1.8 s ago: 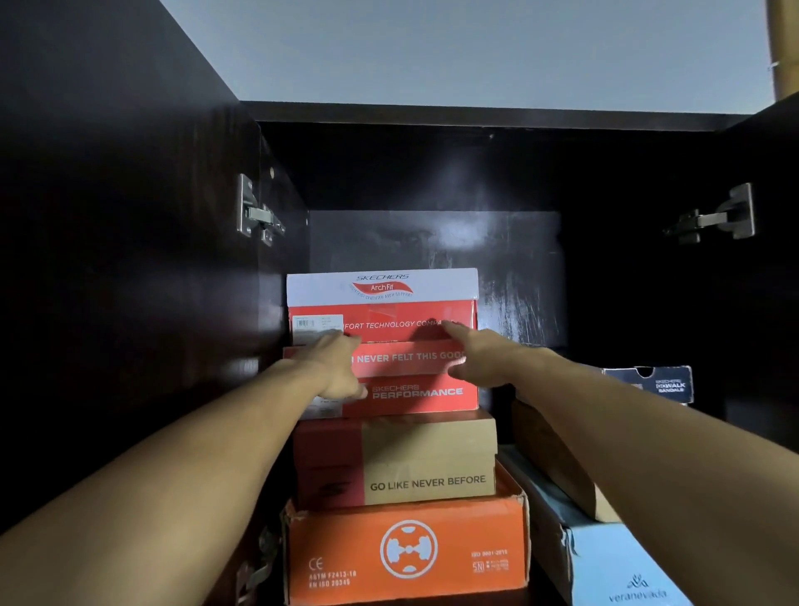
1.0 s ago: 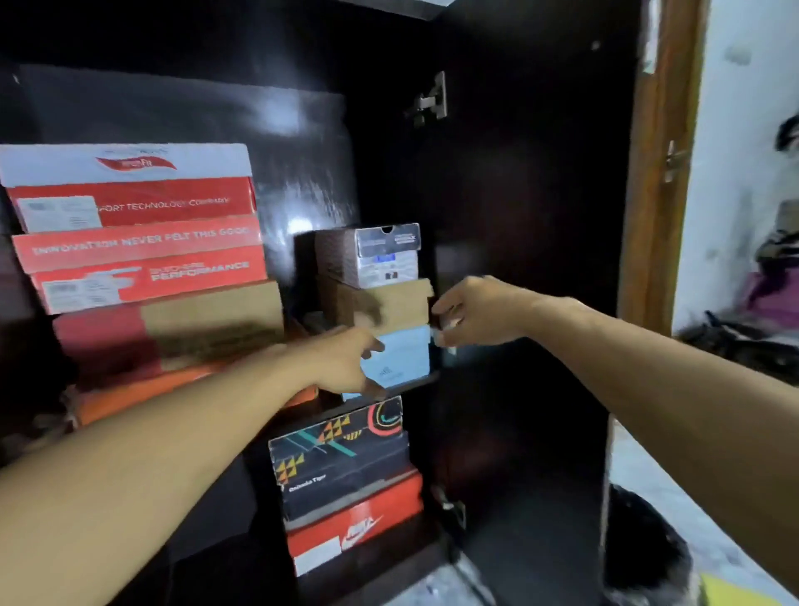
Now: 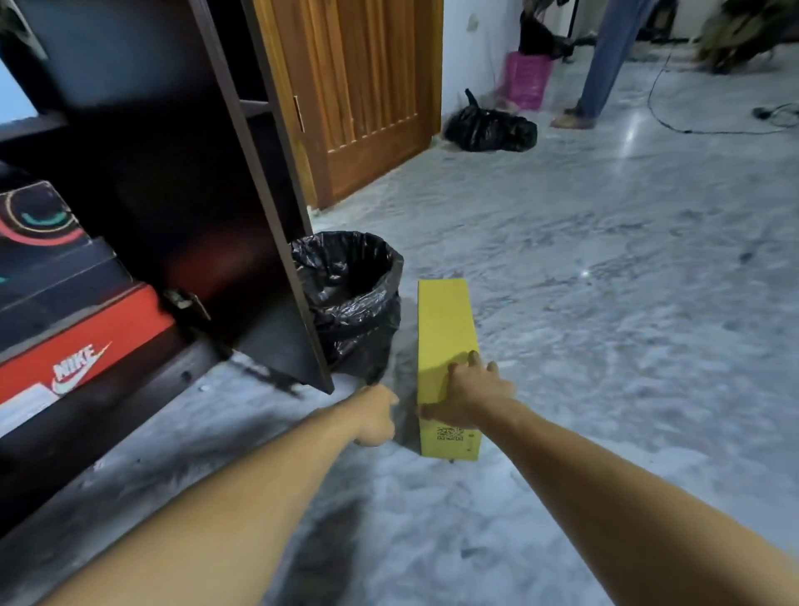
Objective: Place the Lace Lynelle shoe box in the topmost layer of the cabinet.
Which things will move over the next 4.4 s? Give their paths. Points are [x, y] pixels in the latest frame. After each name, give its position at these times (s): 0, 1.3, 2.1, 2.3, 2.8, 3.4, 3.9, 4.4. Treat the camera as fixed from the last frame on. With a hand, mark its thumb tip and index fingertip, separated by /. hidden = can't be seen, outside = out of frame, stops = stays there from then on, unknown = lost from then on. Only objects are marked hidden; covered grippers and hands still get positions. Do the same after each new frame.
yellow Lace Lynelle shoe box: [447, 365] [550, 436] [552, 439] [549, 404] [492, 333] outside hidden hidden
left hand: [379, 425]/[379, 410] [463, 419]/[454, 408] [474, 446]/[455, 380] [462, 414]/[445, 350] [373, 367]/[336, 289] outside unknown
right hand: [416, 413]/[455, 371] [656, 432]/[616, 393] [610, 510]/[624, 425] [619, 446]/[610, 382] [592, 359]/[561, 285] [113, 260]/[73, 130] unknown

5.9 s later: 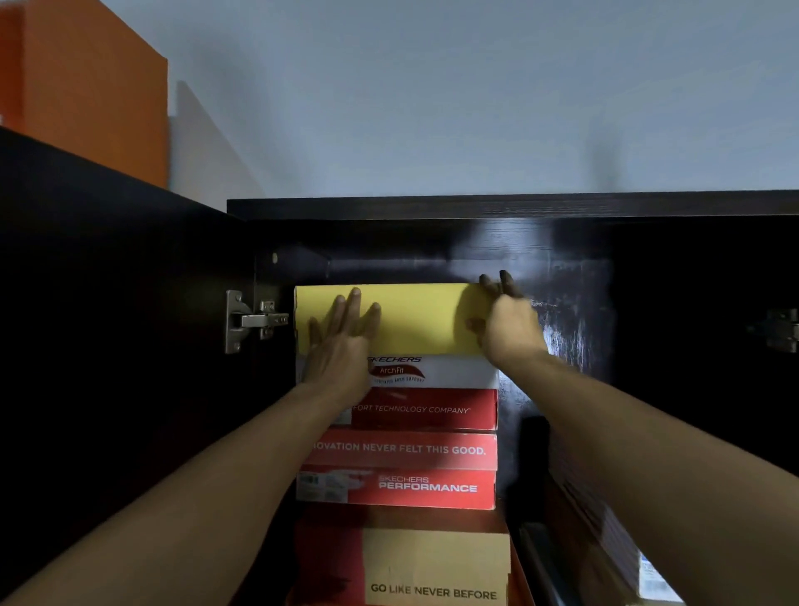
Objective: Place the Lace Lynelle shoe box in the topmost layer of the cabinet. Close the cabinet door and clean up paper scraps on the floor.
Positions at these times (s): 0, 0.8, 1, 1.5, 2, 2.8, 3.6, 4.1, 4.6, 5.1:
yellow Lace Lynelle shoe box: [395, 319] [394, 342] stops
left hand: [362, 362]/[371, 296] [395, 409]/[388, 341] [419, 429]/[416, 379] outside unknown
right hand: [481, 326]/[483, 276] [472, 390]/[448, 348] [488, 416]/[487, 365] outside unknown

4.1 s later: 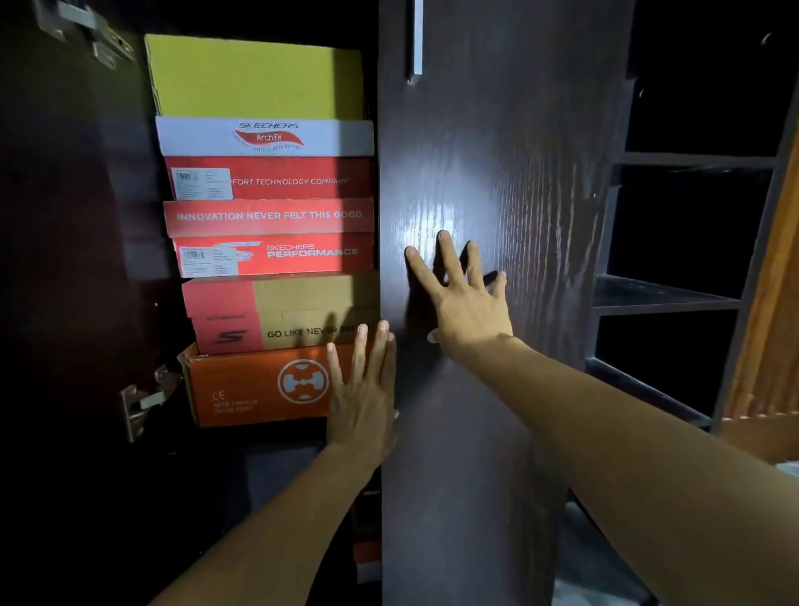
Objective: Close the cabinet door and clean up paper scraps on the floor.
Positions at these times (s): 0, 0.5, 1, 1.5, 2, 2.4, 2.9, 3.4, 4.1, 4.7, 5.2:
dark wooden cabinet door: [493, 287] [492, 277] [503, 343] stops
dark wooden cabinet door: [56, 312] [56, 312] [56, 312] [56, 312] [82, 335] [219, 321] [265, 301] [257, 290] [288, 569] stops
left hand: [397, 402]/[383, 328] [392, 407]/[386, 327] [268, 473]/[271, 383] unknown
right hand: [438, 331]/[416, 245] [440, 325]/[418, 247] [312, 359]/[302, 243] unknown

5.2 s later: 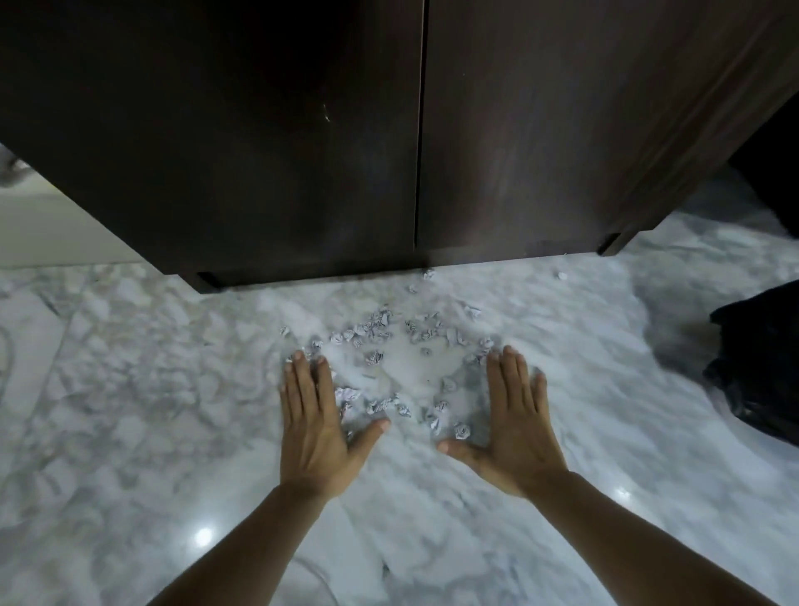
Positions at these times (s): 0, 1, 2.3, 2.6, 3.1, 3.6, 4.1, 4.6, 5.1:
trash bin with black liner: [762, 362] [762, 362] [762, 362] outside [732, 321] [726, 336] stops
crumpled paper scraps: [399, 369] [418, 362] outside outside [695, 356] [434, 348] [434, 348] [434, 348] [409, 321]
left hand: [385, 417]/[321, 361] [395, 344]/[372, 375] outside outside outside outside [444, 360]/[403, 302] [353, 360]/[279, 336] [404, 333]/[364, 299]
right hand: [436, 441]/[490, 355] [474, 336]/[489, 356] outside outside outside outside [572, 397]/[568, 356] [497, 318]/[549, 279] [450, 315]/[476, 284]

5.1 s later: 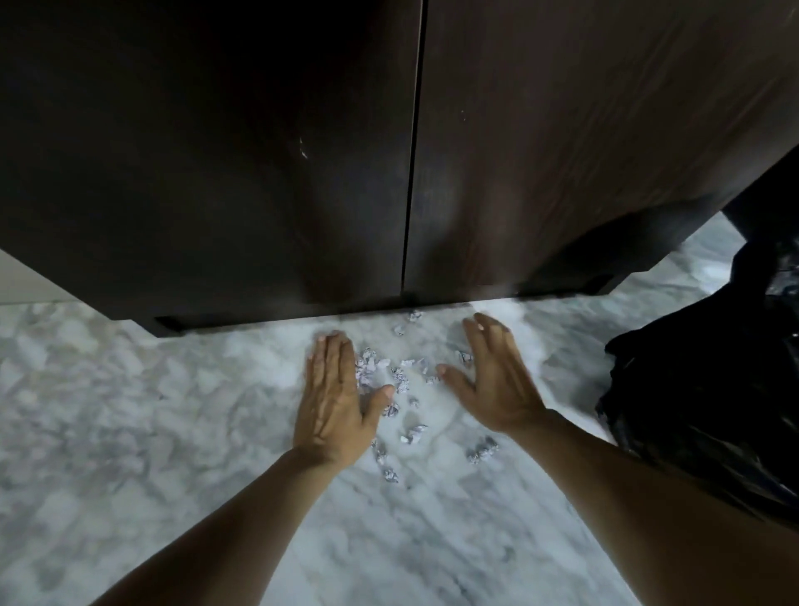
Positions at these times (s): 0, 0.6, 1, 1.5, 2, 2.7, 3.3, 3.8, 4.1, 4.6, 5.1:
crumpled paper scraps: [399, 387] [394, 391] [396, 399] [369, 382] [380, 430] [382, 421] [708, 280] outside outside stops
left hand: [390, 383]/[346, 342] [401, 388]/[383, 349] [392, 420]/[378, 372] [347, 403]/[353, 347] [356, 448]/[370, 401] [348, 389]/[332, 424] [611, 192]/[552, 283] outside outside [741, 315]/[708, 299] [365, 440]/[333, 379]
right hand: [440, 362]/[467, 326] [433, 421]/[437, 374] [411, 428]/[437, 358] [375, 385]/[380, 348] [383, 495]/[398, 438] [407, 428]/[419, 434] [741, 192]/[731, 249] outside outside outside [464, 486]/[503, 402]

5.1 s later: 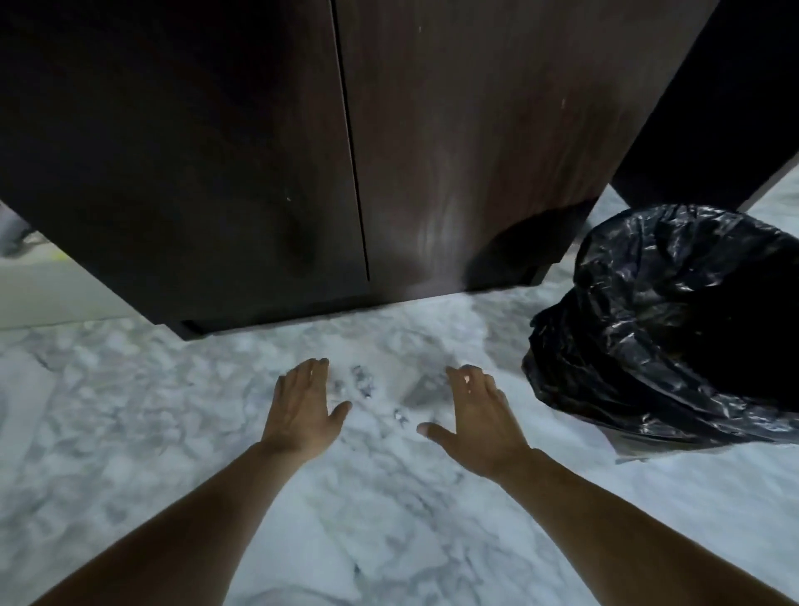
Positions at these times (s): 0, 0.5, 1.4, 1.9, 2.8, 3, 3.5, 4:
crumpled paper scraps: [375, 390] [372, 394] [353, 419] [342, 426] [664, 239] outside outside outside
left hand: [348, 399]/[322, 357] [375, 402]/[365, 365] [319, 403]/[304, 426] [304, 409]/[283, 436] [558, 203]/[512, 251] [710, 154]/[659, 235] [736, 249]/[682, 279] [650, 276]/[601, 229]
right hand: [418, 421]/[448, 363] [394, 419]/[416, 384] [378, 407]/[404, 408] [378, 405]/[403, 412] [615, 201]/[631, 240] [761, 202]/[777, 255] outside [759, 308]/outside

